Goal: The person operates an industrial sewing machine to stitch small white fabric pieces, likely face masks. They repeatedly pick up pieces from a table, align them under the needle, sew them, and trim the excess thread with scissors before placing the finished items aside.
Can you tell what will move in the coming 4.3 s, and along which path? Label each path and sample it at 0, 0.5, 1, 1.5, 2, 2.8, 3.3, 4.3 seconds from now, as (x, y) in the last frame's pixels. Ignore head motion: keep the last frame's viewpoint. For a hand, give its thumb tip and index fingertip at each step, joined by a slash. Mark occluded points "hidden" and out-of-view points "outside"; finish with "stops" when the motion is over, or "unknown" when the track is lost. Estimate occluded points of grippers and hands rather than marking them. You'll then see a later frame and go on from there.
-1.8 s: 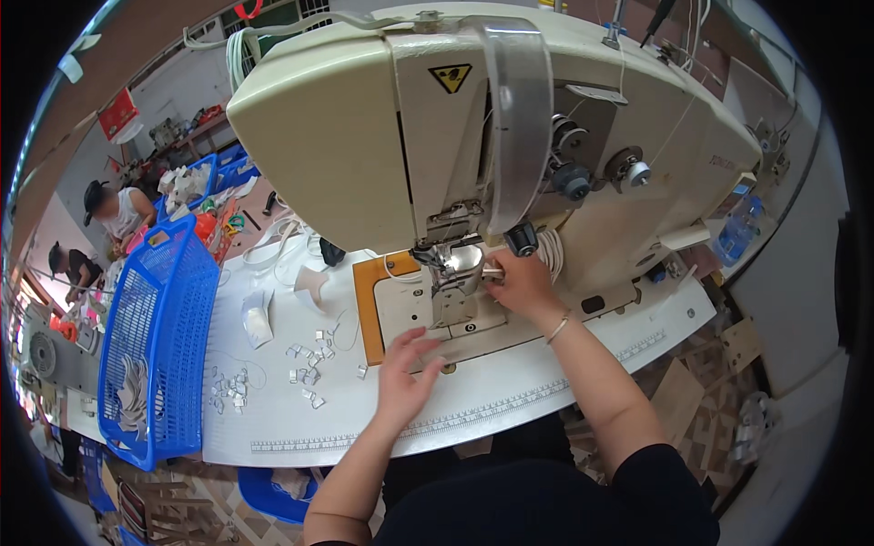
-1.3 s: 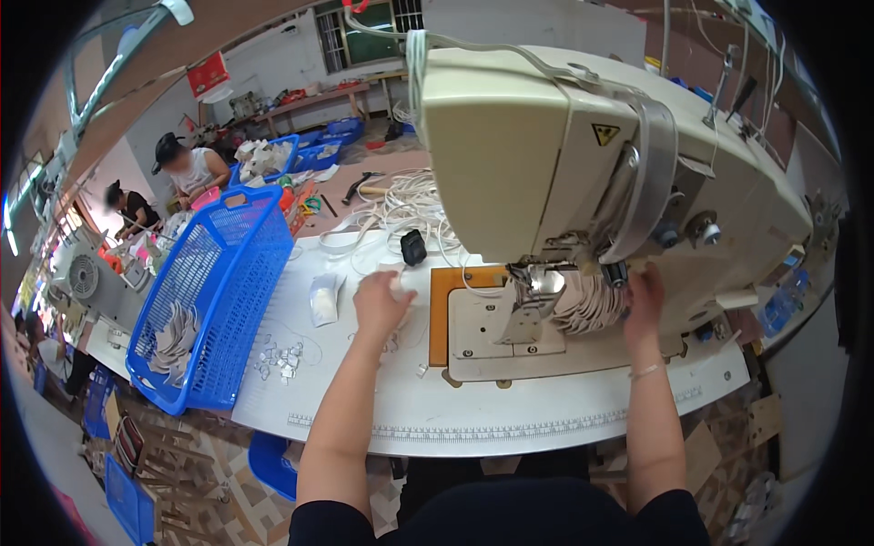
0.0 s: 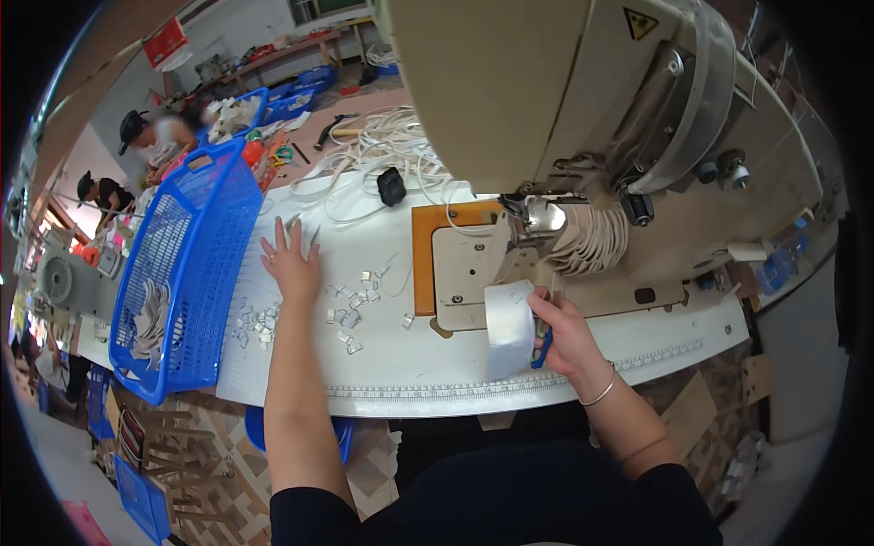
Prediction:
white fabric piece with beige backing: (303, 229) (259, 244) (255, 242) (284, 252) (306, 233) (309, 232) (302, 245) (302, 245)
white fabric piece with beige backing: (509, 328) (482, 359) (500, 361) (490, 372) (499, 372) (496, 367) (498, 326) (508, 341)
small white folded tab: hidden hidden hidden hidden hidden hidden (374, 277) (489, 333)
left hand: (316, 245)/(301, 221) (464, 359)/(467, 343) (264, 266)/(262, 248) (286, 261)/(283, 261) (313, 245)/(295, 219) (320, 243)/(299, 223) (370, 272)/(366, 273) (469, 350)/(483, 331)
right hand: (534, 295)/(535, 297) (531, 322)/(538, 302) (516, 358)/(517, 349) (508, 369)/(508, 361) (516, 371)/(515, 364) (513, 360)/(512, 355) (511, 320)/(505, 309) (517, 343)/(503, 313)

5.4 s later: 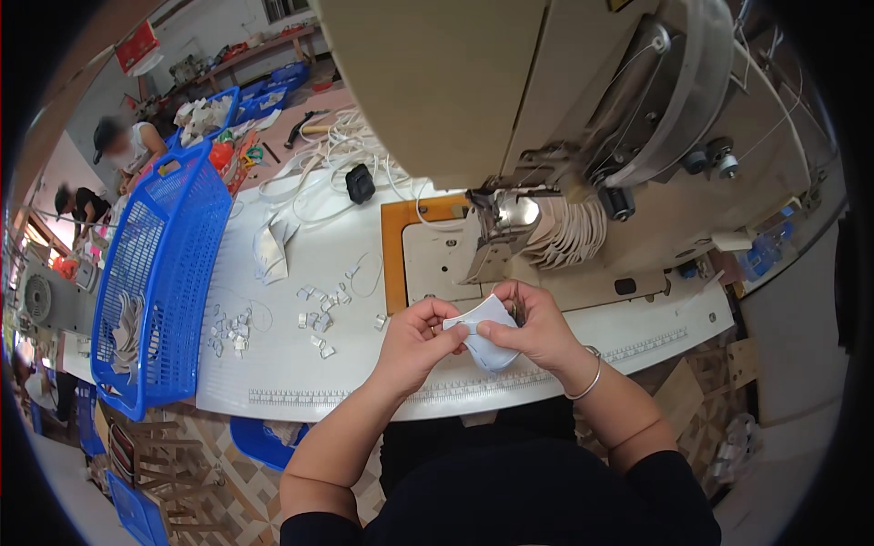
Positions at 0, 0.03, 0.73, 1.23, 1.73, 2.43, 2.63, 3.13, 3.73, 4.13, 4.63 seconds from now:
white fabric piece with beige backing: (485, 334) (486, 328) (513, 255) (510, 251) (507, 251) (504, 249) (504, 251) (497, 237) (496, 230) (495, 229) (482, 229)
left hand: (463, 330)/(462, 320) (462, 320)/(459, 311) (479, 215)/(480, 210) (478, 216)/(480, 206) (476, 212)/(480, 202) (471, 210)/(477, 196) (475, 212)/(477, 204) (473, 252)/(495, 230) (480, 247)/(494, 227) (479, 244)/(495, 228) (473, 231)/(484, 222)
right hand: (482, 331)/(482, 301) (486, 329)/(486, 295) (519, 311)/(516, 223) (512, 304)/(511, 217) (507, 300)/(512, 227) (497, 305)/(512, 215) (511, 277)/(522, 224) (549, 218)/(550, 202) (534, 206)/(545, 186) (536, 205)/(539, 183) (543, 204)/(557, 192)

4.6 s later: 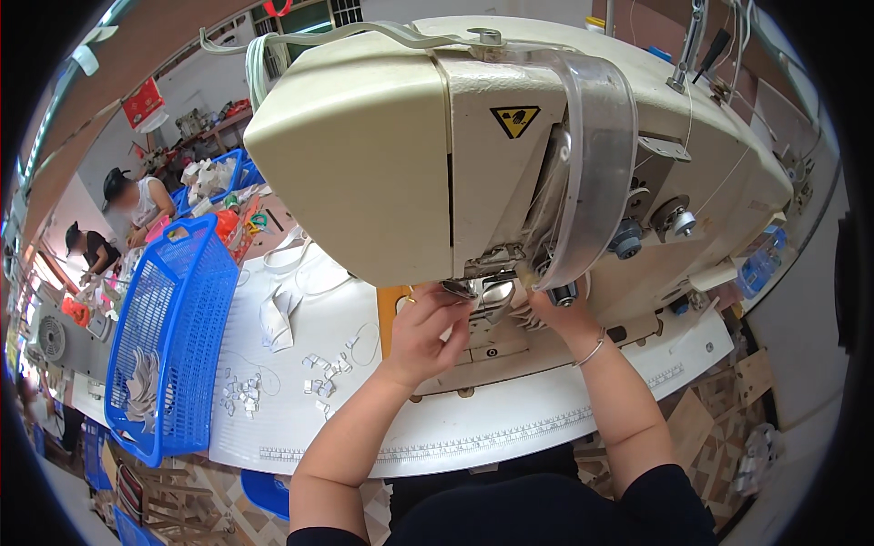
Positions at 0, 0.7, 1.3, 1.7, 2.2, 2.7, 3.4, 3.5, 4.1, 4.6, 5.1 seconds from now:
white fabric piece with beige backing: (462, 304) (449, 301) (445, 298) (447, 296) (454, 331) (458, 326) (457, 326) (464, 335) (486, 326) (487, 325) (491, 318)
blue and green thread snips: hidden (486, 315) (482, 310) (480, 312) (505, 295) hidden hidden hidden hidden hidden hidden
left hand: (454, 307)/(463, 299) (459, 305)/(458, 292) (458, 302)/(457, 292) (453, 302)/(455, 299) (451, 302)/(451, 294) (455, 301)/(454, 299) (450, 299)/(454, 290) (457, 311)/(453, 296) (477, 328)/(458, 299) stops
right hand: (521, 272)/(534, 259) (488, 326)/(488, 299) (485, 320)/(485, 298) (484, 319)/(488, 297) (495, 313)/(483, 284) (504, 322)/(483, 292) (500, 322)/(485, 292) (498, 322)/(490, 292) (498, 315)/(492, 291) (502, 310)/(499, 289) (556, 314)/(560, 285)

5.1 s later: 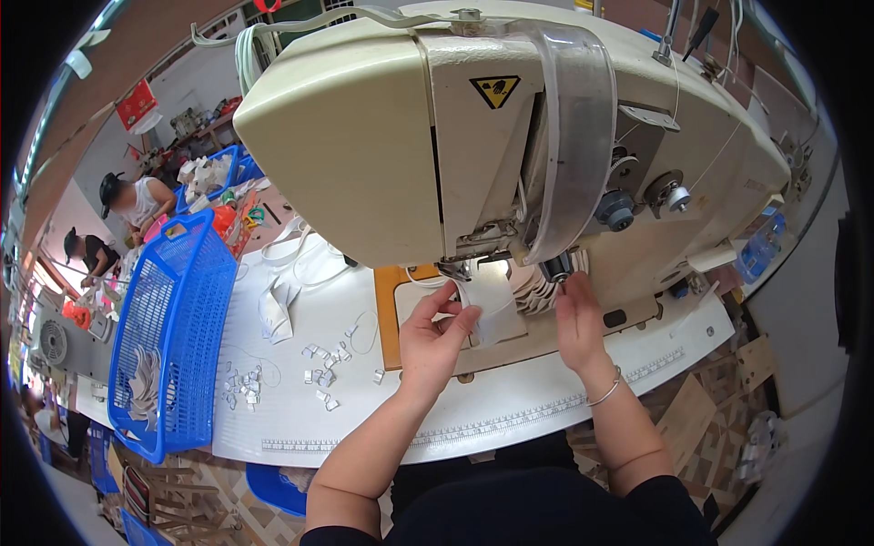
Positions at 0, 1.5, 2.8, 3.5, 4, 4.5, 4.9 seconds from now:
white fabric piece with beige backing: (489, 302) (405, 346) (400, 346) (273, 310) stops
blue and green thread snips: hidden (480, 384) (446, 367) (493, 399) (344, 482) (288, 529) (266, 542)
white plastic drawer: hidden hidden hidden hidden (291, 461) (302, 501) (303, 506)
left hand: (474, 312)/(453, 286) (430, 383)/(451, 383) (419, 379)/(432, 374) (241, 319)/(227, 313) (277, 472)/(284, 456) (309, 539)/(308, 530) (314, 541)/(313, 531)
right hand: (554, 296)/(557, 267) (496, 383)/(494, 358) (475, 369)/(477, 355) (512, 398)/(509, 373) (410, 468)/(383, 441) (329, 510)/(322, 495) (315, 517)/(312, 503)

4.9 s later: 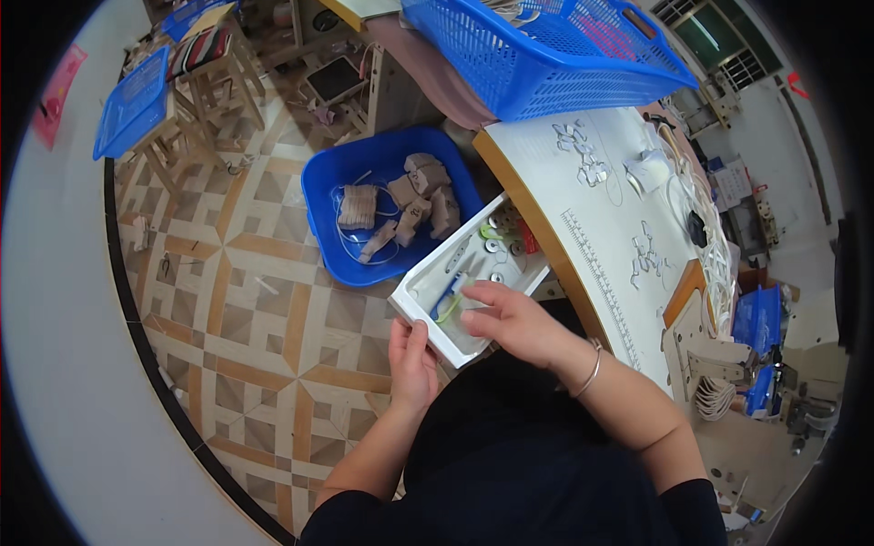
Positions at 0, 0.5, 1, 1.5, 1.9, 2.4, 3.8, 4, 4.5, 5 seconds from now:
white fabric piece with beige backing: hidden hidden hidden hidden hidden hidden (676, 410) (674, 406) (668, 411) (676, 431)
green thread snips: (490, 232) (477, 250) (550, 225) (610, 263) (659, 397) (663, 406) (687, 436) (684, 430) (671, 431) (696, 433)
white plastic drawer: (468, 283) (459, 284) (472, 282) (496, 243) hidden hidden hidden hidden hidden hidden
left hand: (416, 320)/(420, 306) (416, 322)/(421, 311) (415, 320)/(422, 310) (468, 245)/(472, 245) (473, 200)/(485, 198) (650, 361)/(663, 354) (646, 424)/(648, 417) (653, 426)/(652, 419) (655, 412)/(656, 404) (652, 332)/(658, 324)
right hand: (472, 310)/(471, 289) (498, 255)/(492, 246) (558, 226)/(570, 212) (631, 267)/(626, 257) (666, 408)/(668, 403) (655, 419)/(662, 408) (686, 421)/(688, 413) (684, 415)/(683, 406) (684, 415)/(678, 403) (688, 426)/(683, 412)

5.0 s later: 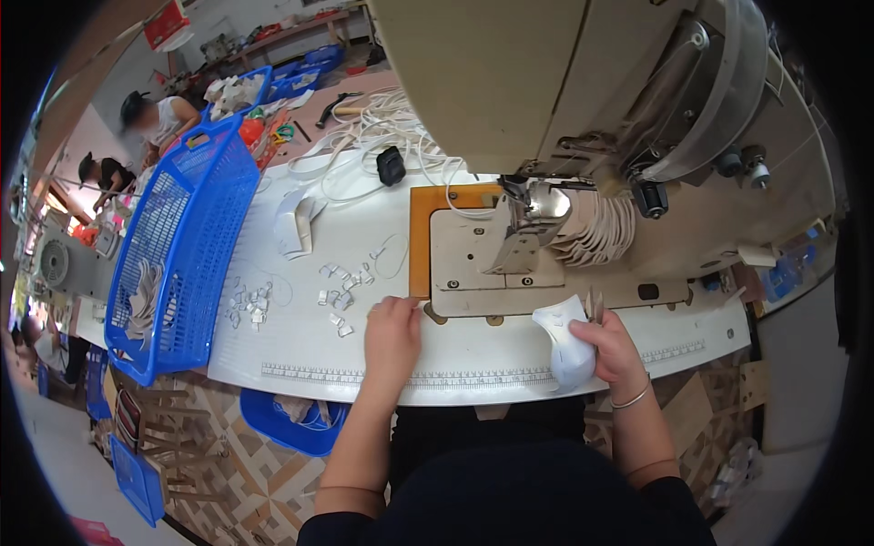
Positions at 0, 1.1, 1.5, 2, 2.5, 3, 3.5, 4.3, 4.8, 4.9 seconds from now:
white fabric piece with beige backing: (567, 340) (525, 325) (521, 324) (516, 324) (516, 307) (539, 253) stops
green thread snips: (595, 313) (540, 296) (536, 298) hidden hidden hidden hidden hidden hidden hidden
small white folded tab: hidden (473, 305) (493, 322) (493, 321) (488, 299) hidden hidden hidden hidden hidden
left hand: (423, 317)/(421, 303) (471, 314)/(474, 310) (483, 326)/(481, 312) (486, 325)/(479, 316) (491, 295)/(486, 290) (500, 209)/(505, 206) (499, 210)/(508, 203) (500, 207)/(508, 200) stops
right hand: (572, 322)/(558, 311) (524, 323)/(508, 306) (519, 327)/(505, 310) (514, 331)/(506, 316) (515, 313)/(515, 285) (539, 270)/(544, 225) (523, 210)/(522, 186) (539, 238)/(536, 213) (539, 236)/(537, 222) (538, 237)/(538, 224)

